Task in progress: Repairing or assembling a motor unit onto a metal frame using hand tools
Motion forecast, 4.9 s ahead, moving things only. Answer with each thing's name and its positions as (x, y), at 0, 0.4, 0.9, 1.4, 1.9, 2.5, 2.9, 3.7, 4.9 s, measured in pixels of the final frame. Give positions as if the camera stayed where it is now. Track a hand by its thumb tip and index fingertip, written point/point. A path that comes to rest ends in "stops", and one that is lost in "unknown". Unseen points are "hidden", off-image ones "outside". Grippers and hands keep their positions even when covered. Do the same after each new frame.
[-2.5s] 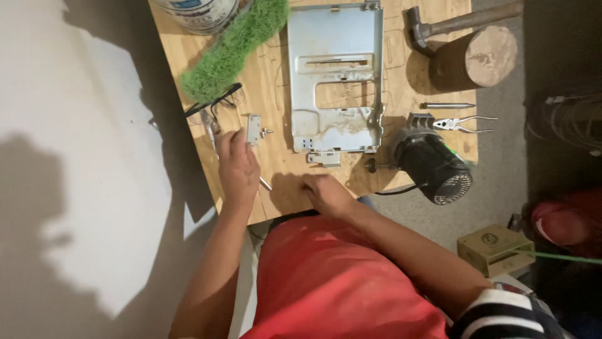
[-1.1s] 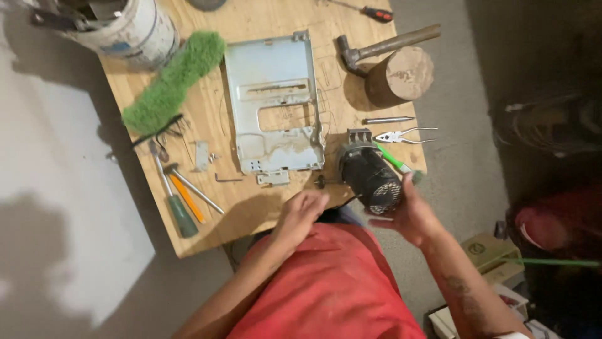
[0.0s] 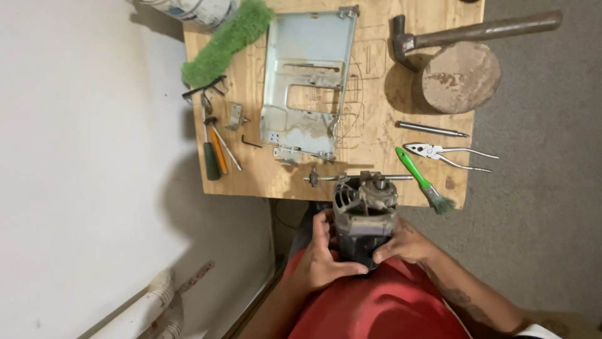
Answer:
black and silver electric motor unit: (364, 220) (370, 216) (347, 206) (300, 206) (310, 213) (320, 211) (342, 208) (385, 231) (406, 221)
pale blue-grey slotted metal frame: (307, 86) (307, 86) (307, 86) (307, 86) (307, 86) (307, 86) (293, 84) (283, 6) (301, 77)
left hand: (366, 264)/(340, 210) (353, 270)/(338, 199) (280, 226)/(291, 221) (263, 207)/(267, 210) (267, 154)/(281, 152) (277, 169)/(281, 171) (251, 167)/(259, 170) (202, 4)/(202, 6) (267, 155)/(275, 149)
right hand: (375, 260)/(352, 223) (377, 254)/(368, 208) (340, 232)/(354, 196) (287, 228)/(308, 198) (292, 230)/(323, 200) (309, 231)/(324, 202) (324, 244)/(337, 204) (363, 270)/(371, 223) (405, 252)/(390, 213)

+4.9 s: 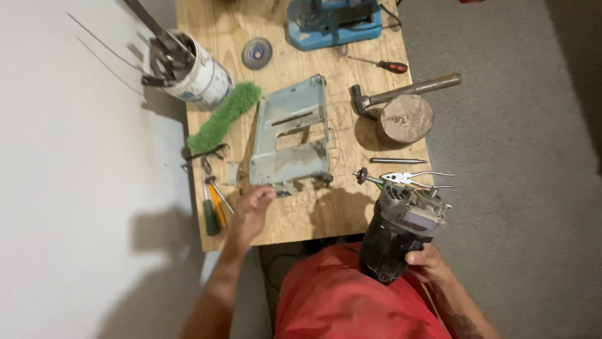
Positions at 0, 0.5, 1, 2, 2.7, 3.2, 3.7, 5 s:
black and silver electric motor unit: (400, 232) (387, 231) (354, 236) (389, 246) (383, 228) (378, 228) (372, 226) (380, 224)
pale blue-grey slotted metal frame: (291, 135) (300, 148) (301, 146) (301, 146) (301, 146) (301, 146) (291, 135) (300, 148)
left hand: (273, 196)/(277, 192) (291, 215)/(296, 215) (290, 221)/(285, 228) (299, 220)/(300, 207) (310, 216)/(307, 217) (308, 218)/(310, 216) (287, 190)/(286, 181) (307, 223)/(305, 223)
right hand: (406, 256)/(385, 230) (389, 251)/(381, 222) (356, 250)/(356, 230) (386, 263)/(390, 242) (361, 237)/(386, 213) (358, 233)/(391, 212) (353, 228)/(387, 215) (362, 228)/(389, 209)

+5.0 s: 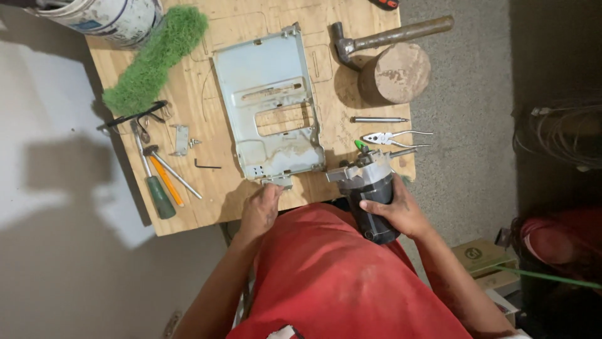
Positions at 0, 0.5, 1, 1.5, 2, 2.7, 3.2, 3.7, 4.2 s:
pale blue-grey slotted metal frame: (268, 106) (271, 104) (279, 106) (284, 80) (255, 59) outside outside stops
left hand: (281, 194)/(279, 194) (288, 191)/(288, 182) (292, 189)/(289, 185) (259, 134)/(260, 119) (230, 78)/(214, 63) outside outside outside outside
right hand: (354, 204)/(375, 177) (350, 209)/(375, 178) (361, 205)/(383, 181) (362, 205)/(386, 186) (357, 206)/(383, 185) (363, 204)/(383, 178) stops

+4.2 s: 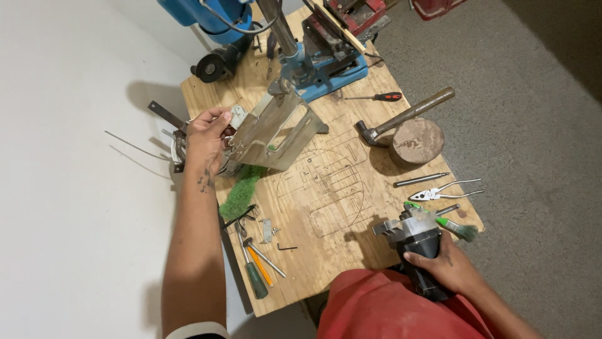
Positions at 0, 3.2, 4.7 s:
black and silver electric motor unit: (420, 252) (410, 228) (405, 233)
left hand: (232, 114)/(229, 109) (239, 107)/(242, 94) (240, 90)/(242, 95)
right hand: (406, 253)/(433, 227) (403, 245)/(429, 225) (396, 246)/(433, 232)

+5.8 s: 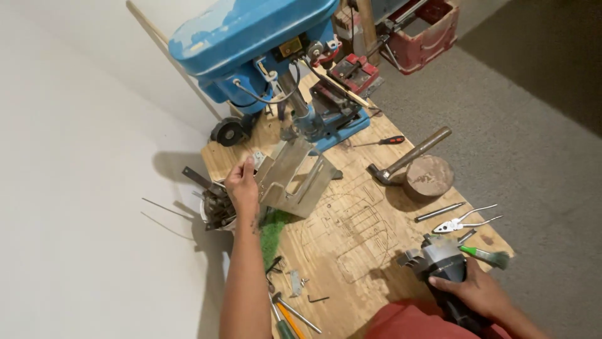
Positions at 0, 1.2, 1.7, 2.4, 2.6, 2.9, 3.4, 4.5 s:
black and silver electric motor unit: (445, 275) (528, 303) (491, 291) (403, 320) (404, 310) (404, 299) (403, 295) (398, 296)
pale blue-grey slotted metal frame: (293, 177) (355, 233) (357, 236) (349, 235) stops
left hand: (248, 158)/(250, 178) (379, 295)/(384, 288) (385, 306)/(385, 285) (348, 330)/(348, 323) (356, 324)/(353, 319) (347, 304)/(347, 297) (346, 297)/(346, 290) (347, 302)/(345, 296)
right hand: (430, 275)/(463, 256) (542, 313)/(539, 290) (511, 295)/(483, 279) (417, 328)/(401, 293) (414, 313)/(399, 291) (418, 297)/(407, 286) (418, 296)/(408, 283) (405, 295)/(400, 281)

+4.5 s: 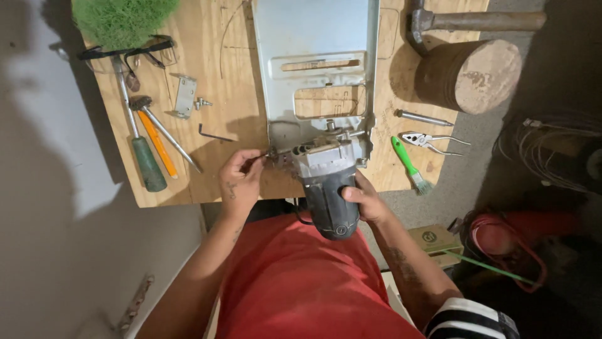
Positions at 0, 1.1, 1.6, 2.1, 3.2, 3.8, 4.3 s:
left hand: (260, 161)/(260, 153) (276, 157)/(274, 149) (272, 158)/(268, 153) (273, 157)/(269, 151) (276, 156)/(268, 139) (277, 156)/(269, 141) (278, 155)/(271, 136)
right hand: (341, 193)/(334, 166) (335, 190)/(334, 164) (330, 193)/(327, 174) (326, 190)/(326, 167) (335, 187)/(334, 163) (334, 187)/(332, 163) (336, 184)/(341, 149)

